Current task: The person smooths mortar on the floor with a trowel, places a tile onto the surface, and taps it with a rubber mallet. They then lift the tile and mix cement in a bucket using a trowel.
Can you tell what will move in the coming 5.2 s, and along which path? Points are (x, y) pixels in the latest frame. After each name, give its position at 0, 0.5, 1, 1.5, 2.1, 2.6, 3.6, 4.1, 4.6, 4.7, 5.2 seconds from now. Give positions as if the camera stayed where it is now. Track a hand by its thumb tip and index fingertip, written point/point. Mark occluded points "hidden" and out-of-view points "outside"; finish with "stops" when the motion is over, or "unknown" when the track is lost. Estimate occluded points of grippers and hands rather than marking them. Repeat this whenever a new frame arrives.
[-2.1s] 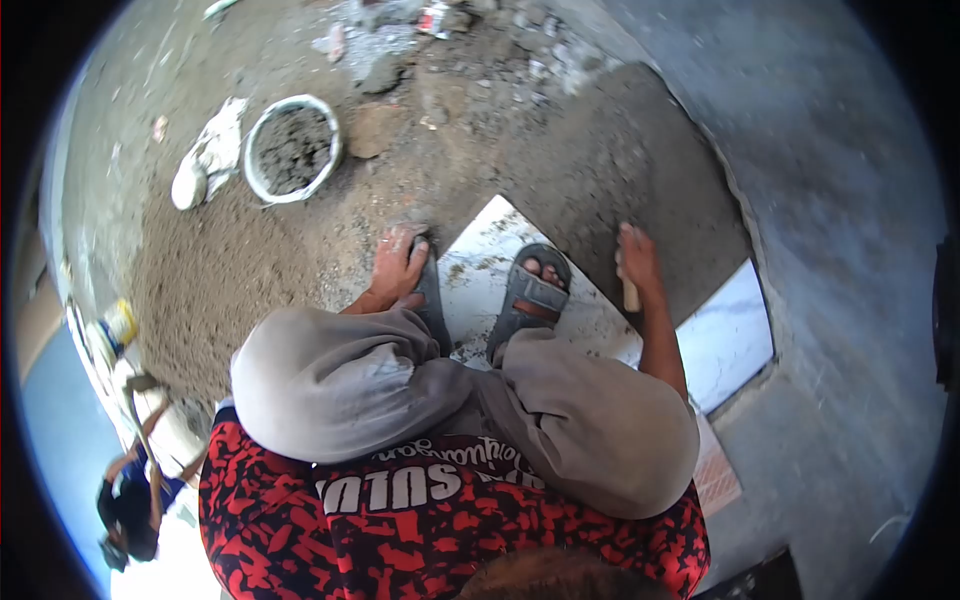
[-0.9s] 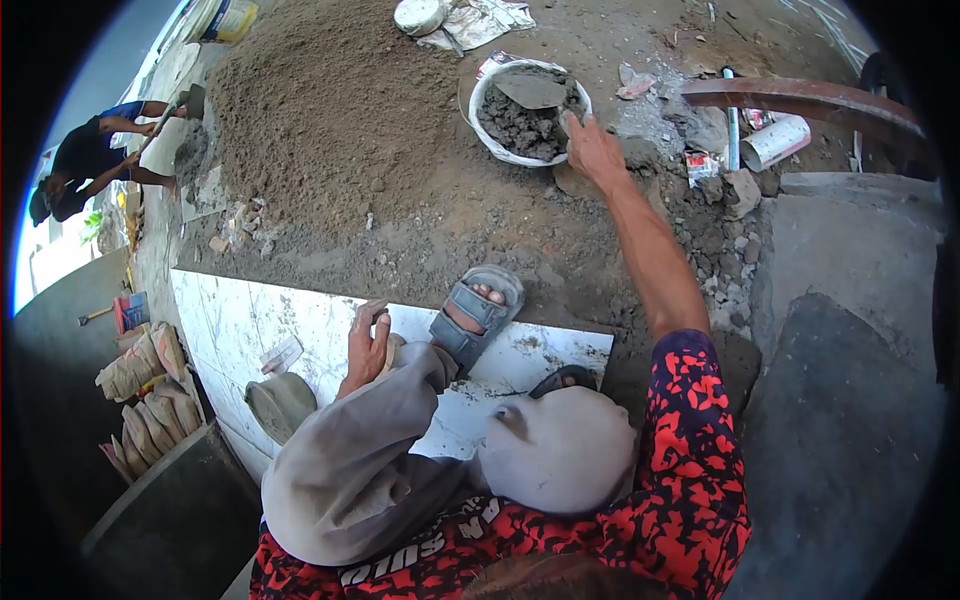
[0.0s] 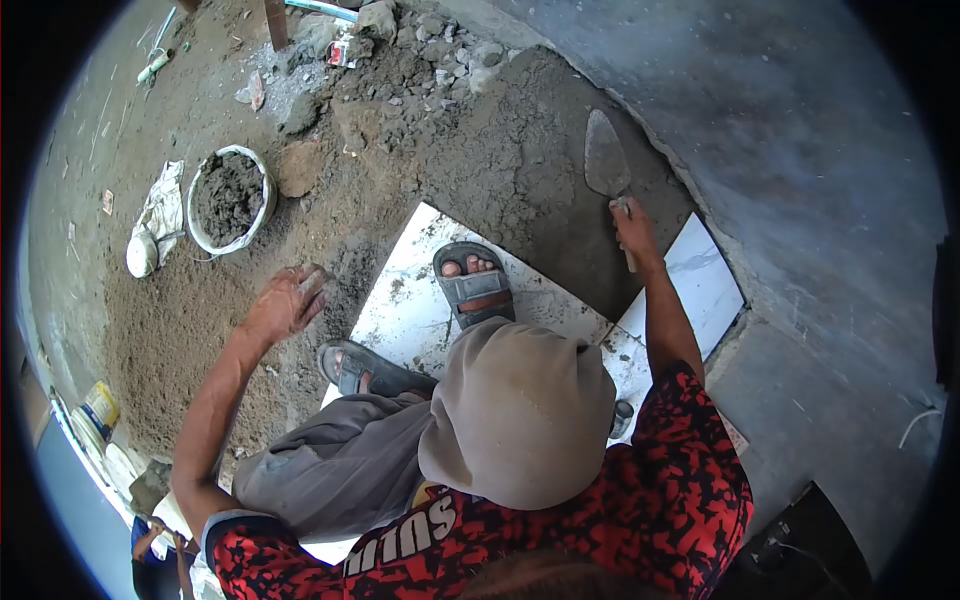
steel trowel with wooden handle: (610, 177) (577, 161) (593, 180) (637, 216) (632, 202) (663, 254) (602, 179) (585, 109) (630, 190) (606, 141) (673, 210)
left hand: (322, 298)/(322, 277) (327, 320)/(321, 300) (347, 315)/(342, 293) (342, 308)/(335, 286) (341, 314)/(333, 293) (335, 312)/(326, 291) (337, 317)/(329, 297) (338, 312)/(329, 291) (339, 306)/(333, 284) stops
right hand: (611, 204)/(612, 206) (585, 184)/(590, 193) (593, 208)/(598, 210) (618, 222)/(613, 230) (619, 221)/(621, 229) (643, 256)/(643, 259) (572, 206)/(598, 198) (585, 154)/(600, 134) (625, 232)/(645, 217) (603, 194)/(621, 176) (658, 251)/(675, 238)

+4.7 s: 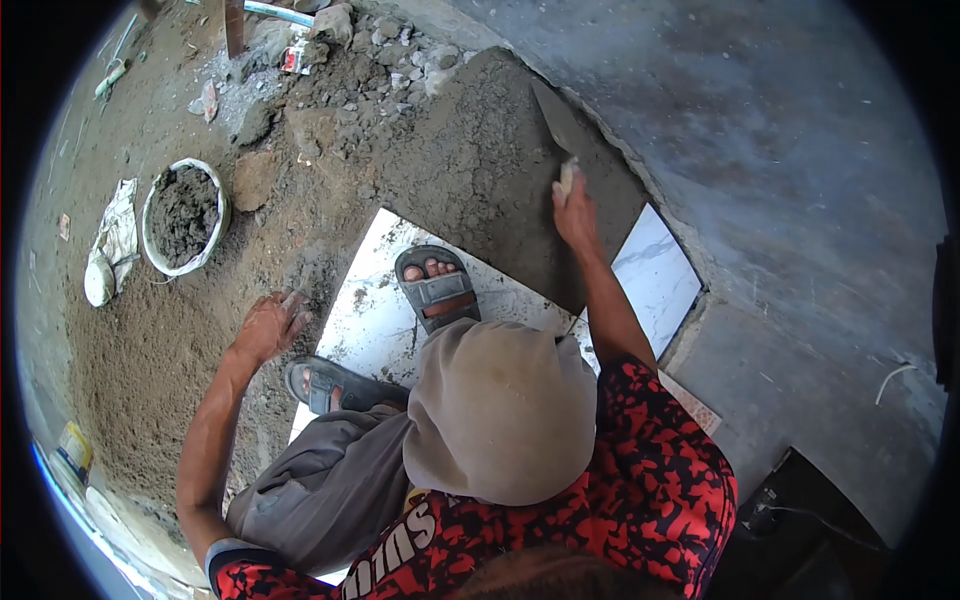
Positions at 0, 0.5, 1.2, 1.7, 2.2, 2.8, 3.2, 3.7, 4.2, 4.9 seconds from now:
steel trowel with wooden handle: (562, 138) (629, 202) (586, 188) (544, 160) (570, 142) (553, 122) (537, 125) (520, 170) (537, 154) (523, 184)
right hand: (561, 190)/(578, 172) (616, 243)/(632, 228) (545, 205)/(562, 207) (522, 195)/(546, 186) (563, 184)/(580, 167) (552, 161)/(567, 147) (541, 167)/(555, 150) (531, 209)/(542, 193) (531, 202)/(541, 191) (527, 224)/(533, 209)

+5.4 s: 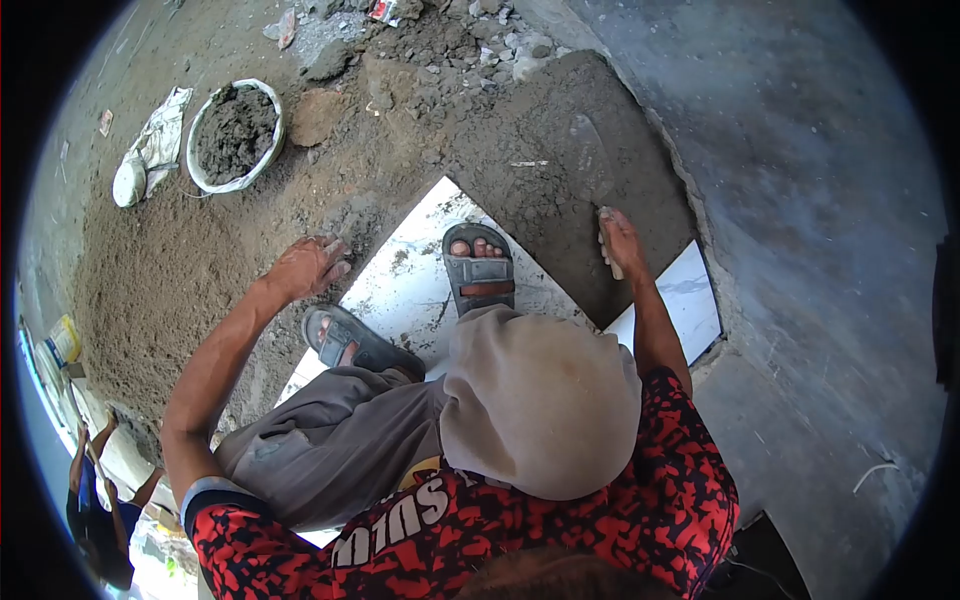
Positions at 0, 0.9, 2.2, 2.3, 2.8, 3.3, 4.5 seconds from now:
steel trowel with wooden handle: (594, 180) (552, 207) (217, 166) (244, 152) (641, 243) (602, 230) (538, 215)
left hand: (343, 271)/(338, 246) (344, 268)/(342, 242) (316, 336)/(308, 317) (319, 328)/(311, 309) (342, 255)/(333, 234) (349, 255)/(340, 232) (347, 258)/(342, 234)
right hand: (606, 213)/(601, 210) (580, 230)/(581, 230) (252, 140)/(248, 170) (282, 134)/(277, 157) (625, 275)/(628, 279) (593, 271)/(596, 266) (571, 249)/(569, 231)

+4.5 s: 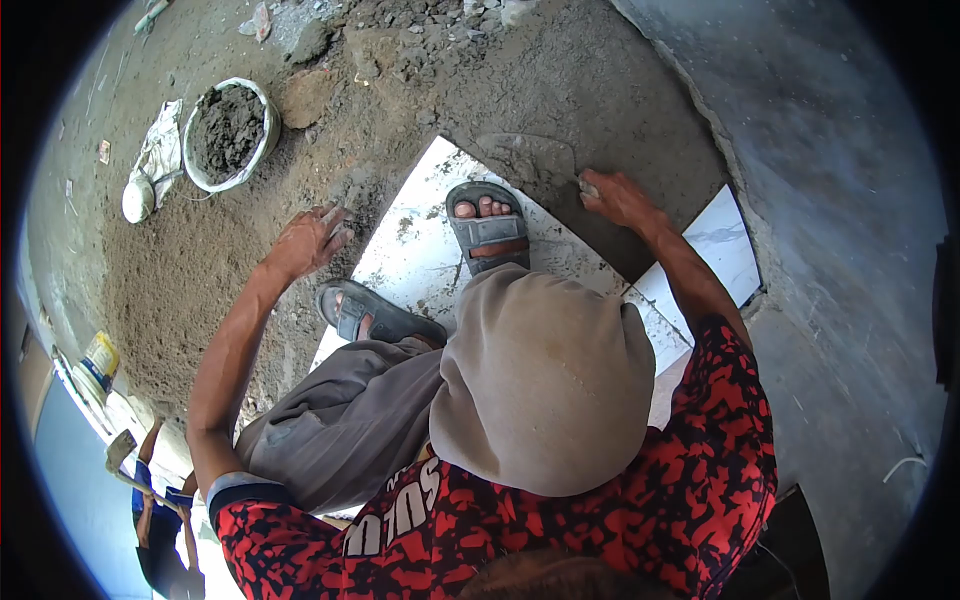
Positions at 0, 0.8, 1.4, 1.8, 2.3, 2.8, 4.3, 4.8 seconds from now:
steel trowel with wooden handle: (549, 167) (428, 106) (203, 133) (310, 60) (551, 115) (514, 143) (515, 147) (585, 203)
left hand: (347, 235)/(341, 212) (332, 273)/(324, 250) (316, 334)/(310, 318) (320, 306)/(312, 291) (331, 256)/(323, 233) (339, 257)/(333, 232) stops
right hand: (588, 201)/(585, 181) (468, 133)/(468, 109) (248, 110)/(227, 107) (367, 86)/(357, 56) (569, 156)/(572, 149) (547, 176)/(553, 170) (552, 171)/(561, 162) (616, 225)/(625, 219)

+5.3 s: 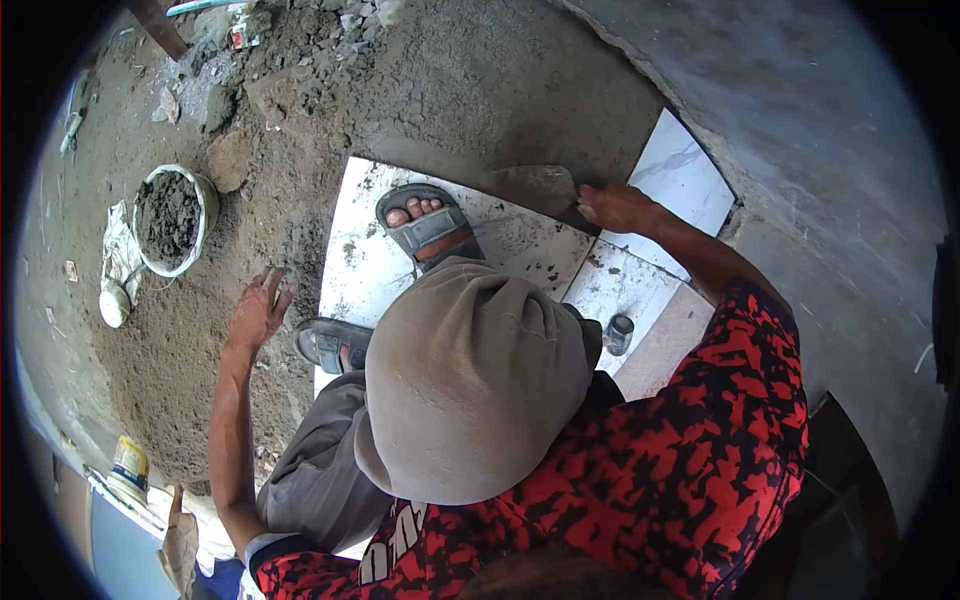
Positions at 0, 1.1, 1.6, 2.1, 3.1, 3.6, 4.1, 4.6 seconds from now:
steel trowel with wooden handle: (549, 190) (441, 71) (467, 134) (469, 136) (443, 45) (545, 71) (516, 76) (441, 125)
left hand: (293, 289)/(284, 270) (288, 279)/(278, 254) (285, 272)/(276, 247) (292, 288)/(284, 264) (274, 272)/(267, 252) (265, 265)/(258, 249) (255, 279)/(245, 264) (261, 267)/(253, 251)
right hand: (584, 210)/(587, 195) (474, 89)/(489, 98) (500, 131)/(521, 126) (504, 134)/(526, 123) (449, 41)/(441, 60) (544, 91)/(549, 111) (533, 84)/(521, 101) (477, 137)/(492, 136)

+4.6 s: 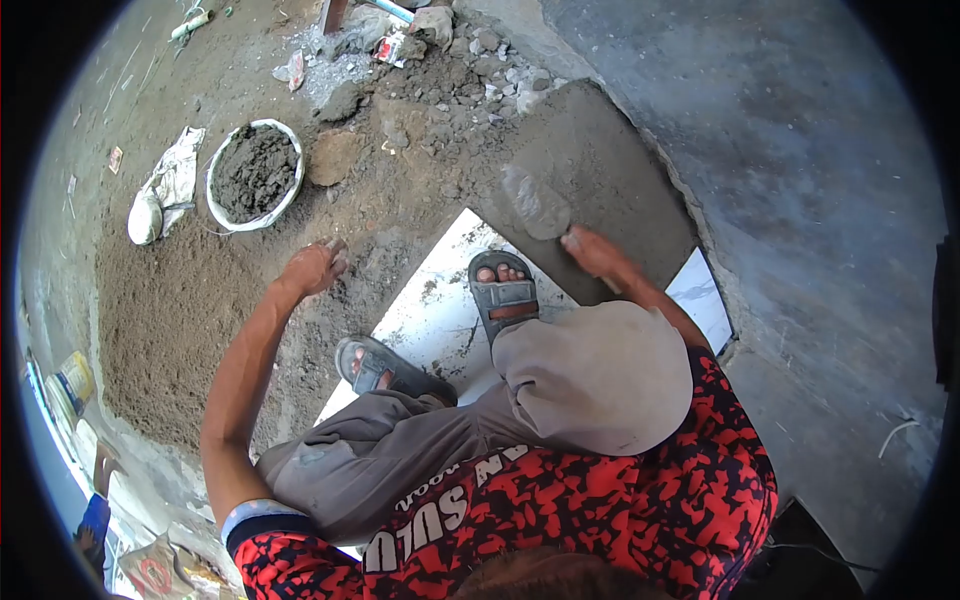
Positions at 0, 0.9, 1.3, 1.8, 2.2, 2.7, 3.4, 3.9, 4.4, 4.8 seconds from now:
steel trowel with wooden handle: (546, 213) (606, 233) (583, 234) (497, 163) (236, 181) (233, 167) hidden hidden hidden hidden
white tile with orange ribbed back: (736, 441) (736, 441) (736, 441) (736, 441) (736, 441) (736, 441) (736, 441) (715, 483) (743, 476) (756, 484)
left hand: (347, 263)/(340, 247) (342, 267)/(335, 249) (355, 238)/(349, 220) (356, 247)/(349, 243) (360, 276)/(354, 275) (364, 246)/(372, 230) (444, 322)/(431, 299) (530, 321)/(512, 300) (620, 339)/(617, 321) (652, 318)/(636, 301)
right hand: (573, 233)/(579, 236) (603, 248)/(593, 262) (589, 249)/(587, 263) (511, 188)/(529, 184) (268, 182)/(276, 174) (240, 219)/(240, 208) (577, 504)/(582, 500) (676, 508)/(692, 512) (677, 501)/(679, 505) (696, 512)/(697, 516)

